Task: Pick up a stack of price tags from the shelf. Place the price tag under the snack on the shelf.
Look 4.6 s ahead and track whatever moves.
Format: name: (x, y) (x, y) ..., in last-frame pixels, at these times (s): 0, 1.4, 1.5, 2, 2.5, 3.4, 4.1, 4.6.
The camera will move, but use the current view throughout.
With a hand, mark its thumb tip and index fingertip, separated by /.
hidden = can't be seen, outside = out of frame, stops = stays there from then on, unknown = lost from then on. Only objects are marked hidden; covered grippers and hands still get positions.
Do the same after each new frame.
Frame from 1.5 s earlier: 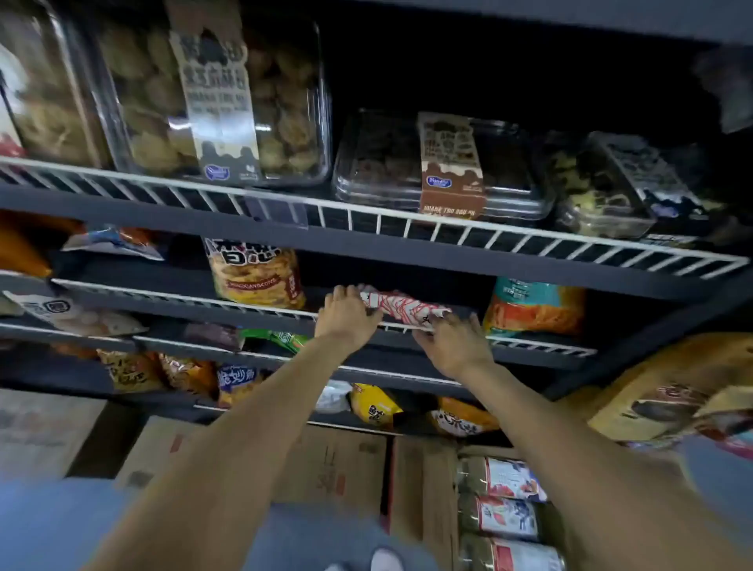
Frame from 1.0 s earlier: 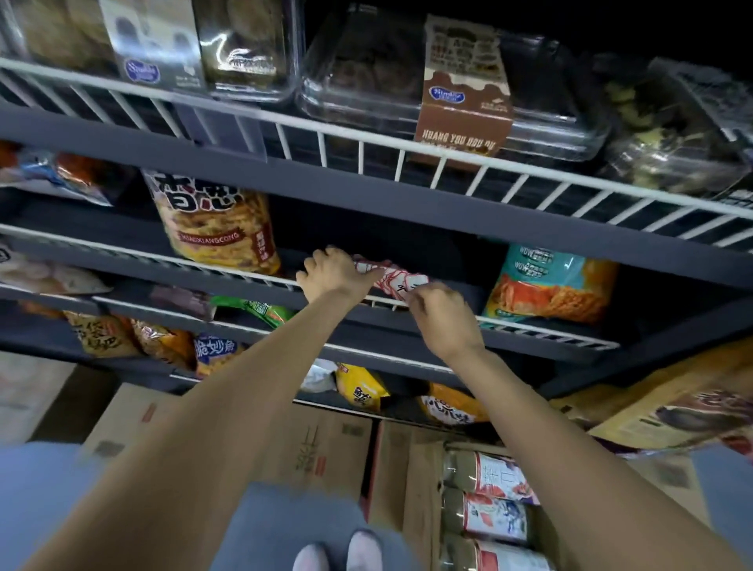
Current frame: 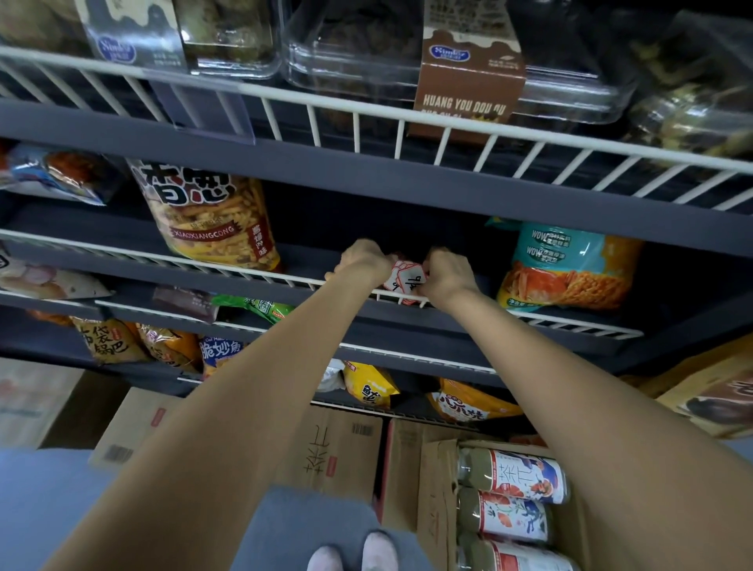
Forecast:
stack of red-bordered price tags: (405, 278) (119, 264) outside hidden hidden hidden hidden hidden
price tag marked 9: hidden (115, 267) outside hidden hidden hidden hidden hidden
left hand: (396, 258)/(385, 273) (81, 260)/(88, 260) outside unknown
right hand: (416, 289)/(427, 267) (125, 267)/(124, 252) outside unknown

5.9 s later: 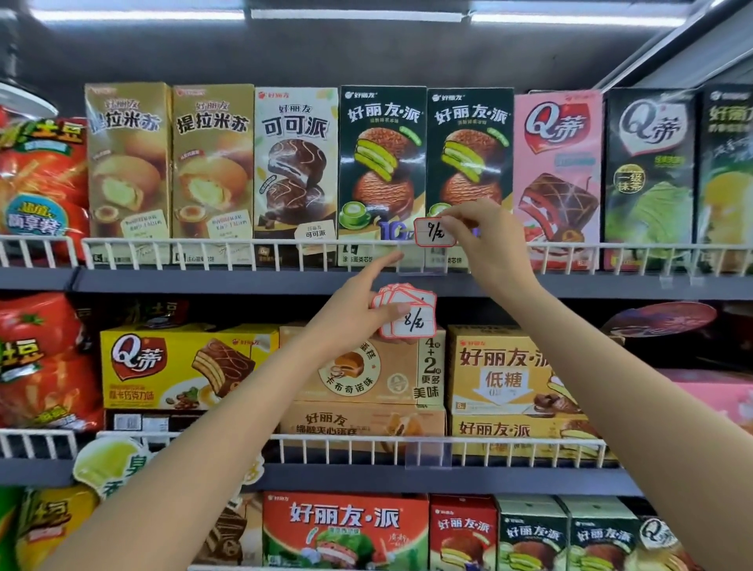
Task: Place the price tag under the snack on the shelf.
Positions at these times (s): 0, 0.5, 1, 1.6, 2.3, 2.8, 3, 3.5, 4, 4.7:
stack of red-bordered price tags: (404, 311) (403, 313) (400, 317) (400, 314) (401, 311) (400, 304) (401, 300) (404, 287) (216, 311) outside
price tag marked 9: (435, 232) (422, 243) (423, 256) (427, 259) (424, 259) (424, 259) (424, 260) (426, 257) (426, 257) hidden
price tag marked 8: (413, 319) (411, 322) (407, 326) (408, 324) (407, 320) (407, 312) (408, 309) (414, 294) (226, 319) outside
left hand: (413, 306)/(409, 249) (409, 308)/(409, 251) (407, 312)/(405, 248) (407, 310)/(405, 249) (407, 305)/(403, 248) (407, 297)/(403, 242) (408, 293)/(403, 245) (406, 282)/(406, 263) (208, 296)/(223, 283) outside
right hand: (446, 213)/(439, 215) (432, 224)/(431, 225) (442, 247)/(431, 237) (445, 240)/(439, 236) (439, 242)/(435, 237) (447, 265)/(441, 252) (453, 270)/(440, 250) (434, 253)/(430, 263) (236, 302)/(250, 317) outside

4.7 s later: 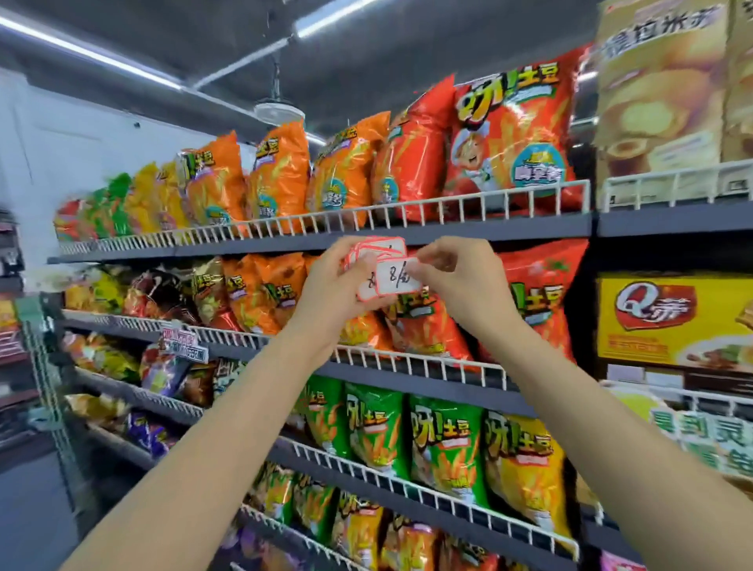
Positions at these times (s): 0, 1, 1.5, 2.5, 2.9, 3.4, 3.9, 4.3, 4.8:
stack of red-bordered price tags: (374, 266) (332, 239) (334, 241) (321, 253) (323, 252) (325, 250) (322, 247) (317, 246) (219, 263)
price tag marked 8: (398, 276) (325, 209) (322, 210) (319, 224) (320, 225) (323, 225) (323, 224) (318, 224) (275, 230)
price tag marked 8: hidden (331, 245) (333, 246) (320, 260) (322, 258) (324, 255) (320, 253) (315, 252) (219, 271)
left hand: (374, 254)/(383, 246) (324, 228)/(324, 204) (325, 234)/(332, 216) (319, 247)/(322, 219) (321, 246)/(323, 217) (320, 244)/(324, 214) (318, 241)/(322, 213) (312, 240)/(318, 220) (218, 256)/(219, 248)
right hand: (405, 261)/(411, 264) (348, 203)/(347, 199) (348, 199)/(345, 199) (340, 203)/(340, 203) (338, 203)/(343, 203) (350, 223)/(350, 216) (370, 246)/(353, 217) (348, 233)/(341, 210) (218, 265)/(235, 265)

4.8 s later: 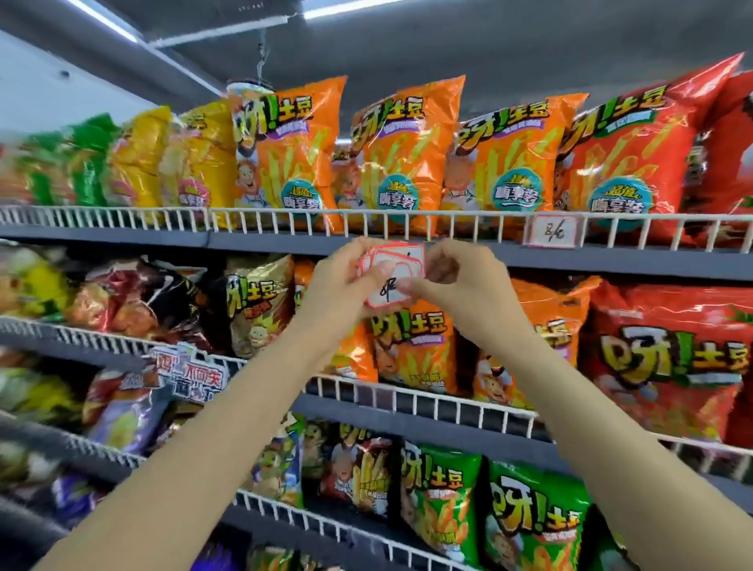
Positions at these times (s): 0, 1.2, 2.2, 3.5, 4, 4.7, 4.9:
stack of red-bordered price tags: (392, 273) (87, 249) (21, 235) (12, 243) (7, 237) stops
price tag marked 8: (389, 286) (118, 248) (36, 223) (27, 200) (35, 207) (40, 217) (41, 217)
price tag marked 7: hidden hidden (24, 236) (13, 244) (8, 237) stops
left hand: (390, 261)/(399, 247) (81, 241)/(91, 231) (7, 228)/(4, 211) outside/(18, 214) (1, 232)/(10, 218) stops
right hand: (394, 277)/(418, 279) (114, 240)/(110, 240) (26, 217)/(23, 219) (12, 193)/(17, 191) (17, 195)/(25, 196) (27, 203)/(30, 202) (26, 203)/(33, 202)

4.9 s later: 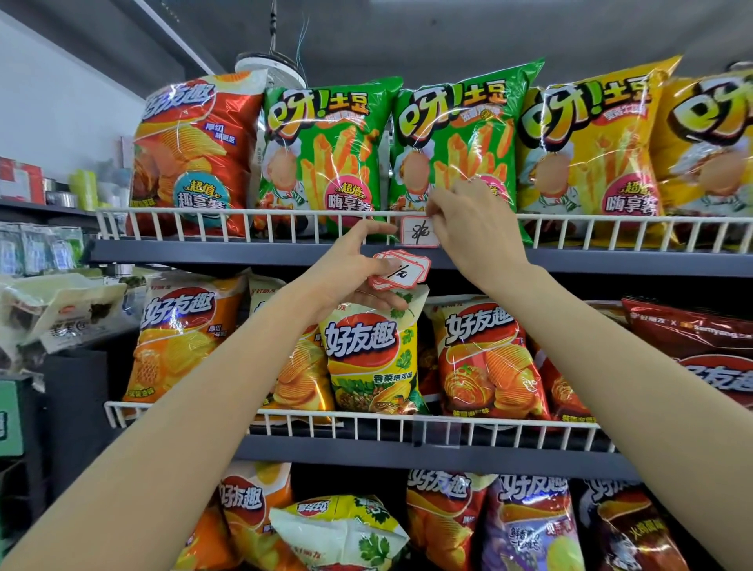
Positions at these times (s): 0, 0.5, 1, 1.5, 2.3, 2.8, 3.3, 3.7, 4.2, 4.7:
stack of red-bordered price tags: (400, 271) (399, 272) (401, 268) (406, 281) (376, 418) (417, 460) (435, 471) (415, 486) stops
price tag marked 7: (402, 272) (401, 273) (404, 270) (410, 287) (414, 422) (453, 419) (452, 421) (440, 422) (440, 435) (440, 437)
price tag marked 6: hidden hidden hidden hidden hidden (420, 466) (436, 477) (418, 492) stops
left hand: (401, 264)/(401, 233) (401, 264)/(400, 228) (404, 259)/(400, 226) (405, 274)/(407, 261) (379, 407)/(383, 397) (421, 455)/(408, 429) (438, 463)/(412, 419) (420, 475)/(416, 426) (420, 479)/(416, 429) (416, 480)/(414, 427)
right hand: (442, 206)/(436, 205) (447, 229)/(445, 227) (464, 253)/(447, 218) (406, 271)/(426, 266) (417, 407)/(414, 402) (462, 409)/(455, 410) (463, 407)/(454, 401) (445, 407)/(441, 399) (454, 422)/(452, 420) (462, 436)/(455, 424)

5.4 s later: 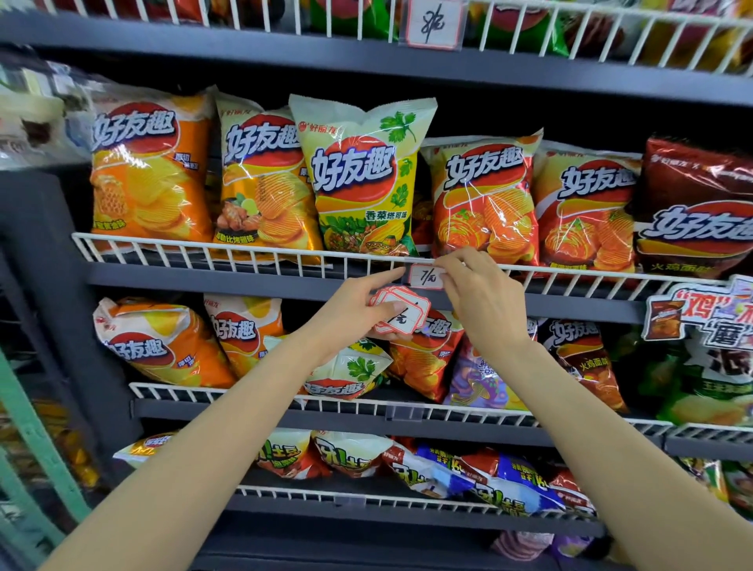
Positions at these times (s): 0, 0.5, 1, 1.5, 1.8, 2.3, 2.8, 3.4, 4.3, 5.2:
stack of red-bordered price tags: (399, 312) (398, 306) (433, 282) (672, 313) outside outside outside outside outside outside
price tag marked 7: (427, 277) (426, 276) (435, 276) (443, 277) (443, 277) hidden hidden hidden hidden hidden
price tag marked 6: (401, 316) (401, 310) (437, 287) (678, 316) outside outside outside outside outside outside
left hand: (403, 305)/(405, 264) (401, 300)/(405, 266) (436, 275)/(441, 265) (662, 306)/(683, 309) outside outside outside outside outside outside
right hand: (453, 281)/(443, 267) (455, 289)/(443, 271) (450, 275)/(449, 270) (676, 314)/(693, 321) outside outside outside outside outside outside

